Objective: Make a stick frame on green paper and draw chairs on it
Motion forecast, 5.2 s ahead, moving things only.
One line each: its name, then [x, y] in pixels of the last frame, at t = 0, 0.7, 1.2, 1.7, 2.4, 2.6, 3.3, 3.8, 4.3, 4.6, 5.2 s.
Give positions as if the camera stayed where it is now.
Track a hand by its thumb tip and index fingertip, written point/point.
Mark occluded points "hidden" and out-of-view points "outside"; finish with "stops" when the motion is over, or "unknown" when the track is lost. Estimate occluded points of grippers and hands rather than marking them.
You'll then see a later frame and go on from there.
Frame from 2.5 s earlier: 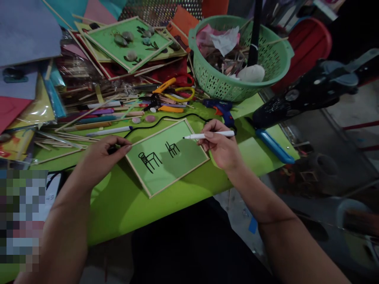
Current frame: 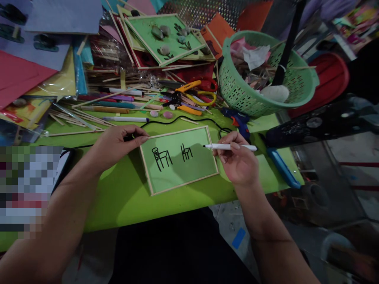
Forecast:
white marker: [230, 147] [230, 146] [230, 147] [221, 151] [211, 135] [211, 136] [208, 137] stops
purple stick-framed card: [65, 15] [65, 15] [65, 15] [65, 15] [65, 15] [65, 15] [65, 15] outside outside outside [21, 27]
left hand: [148, 138]/[147, 139] [148, 138]/[147, 138] [148, 138]/[147, 139] [148, 140]/[148, 142] [140, 143]/[145, 140] [139, 142]/[146, 140] [139, 142]/[146, 140] [141, 139]/[146, 136] [142, 139]/[146, 135] [144, 141]/[147, 136] [140, 141]/[145, 137]
right hand: [229, 142]/[227, 145] [229, 142]/[227, 145] [229, 142]/[227, 145] [211, 148]/[208, 146] [219, 145]/[206, 126] [219, 143]/[205, 129] [124, 85]/[102, 66] [70, 30]/[69, 25] outside outside [76, 30]/[70, 19]

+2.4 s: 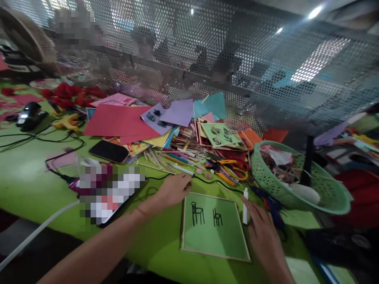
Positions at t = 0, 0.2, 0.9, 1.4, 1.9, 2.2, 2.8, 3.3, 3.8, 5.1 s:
purple stick-framed card: [179, 113] [179, 113] [179, 113] [178, 111] [179, 106] [182, 104] [164, 120] stops
green framed card with pebble plants: [222, 135] [222, 135] [222, 135] [222, 135] [222, 135] [222, 135] [222, 135] [225, 128] [230, 128] [229, 134]
right hand: [254, 222]/[241, 196] [253, 220]/[239, 198] [201, 155]/[195, 144] [181, 123]/[179, 120] [189, 108]/[188, 112] [197, 105]/[193, 110] [183, 124]/[182, 120] [223, 137]/[219, 130] [224, 131]/[223, 127] [211, 144]/[214, 132]

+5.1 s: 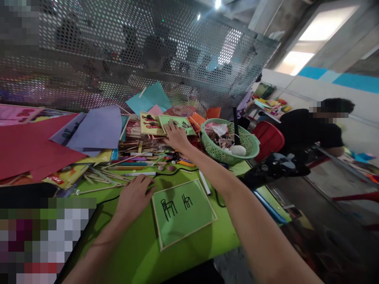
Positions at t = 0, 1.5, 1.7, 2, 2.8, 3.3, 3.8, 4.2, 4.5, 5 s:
green framed card with pebble plants: [176, 125] [184, 100] [185, 99] [187, 100] [181, 113] [182, 131] [182, 136] stops
yellow framed picture card: [151, 124] [179, 103] [179, 101] hidden hidden [166, 127] [154, 131] stops
red framed card with chairs and pebbles: hidden [161, 128] [161, 128] [157, 133] [146, 147] [148, 154] [172, 157] [174, 161] [172, 164] [172, 167]
red stick-framed card: hidden [168, 114] [167, 114] [167, 116] [165, 122] hidden hidden hidden hidden hidden
left hand: [152, 186]/[152, 184] [155, 164]/[152, 159] [154, 146]/[150, 145] unknown
right hand: [165, 139]/[164, 126] [178, 112]/[177, 110] [179, 112]/[178, 110] [178, 115]/[177, 114] [176, 121]/[174, 118] [172, 143]/[167, 136] [195, 156]/[193, 151] [197, 156]/[194, 148] [177, 163]/[168, 154] [167, 166]/[167, 163]

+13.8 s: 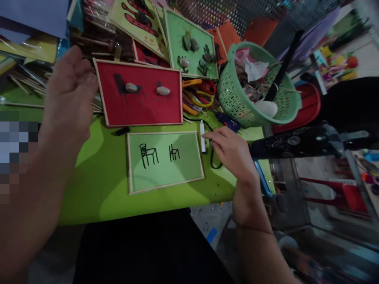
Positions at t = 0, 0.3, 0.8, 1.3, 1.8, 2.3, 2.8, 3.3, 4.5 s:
white marker: [203, 137] [204, 139] [230, 145] [193, 142] [190, 146] stops
left hand: [110, 79]/[93, 47] [113, 87]/[93, 53] [132, 109]/[136, 107] [136, 132]/[135, 126] stops
right hand: [214, 140]/[202, 137] [210, 136]/[202, 135] [218, 139]/[215, 136] [187, 139]/[189, 139] [180, 143]/[187, 145] [179, 144]/[184, 146] [180, 144]/[185, 146] [180, 144]/[185, 146] [177, 144]/[184, 146]

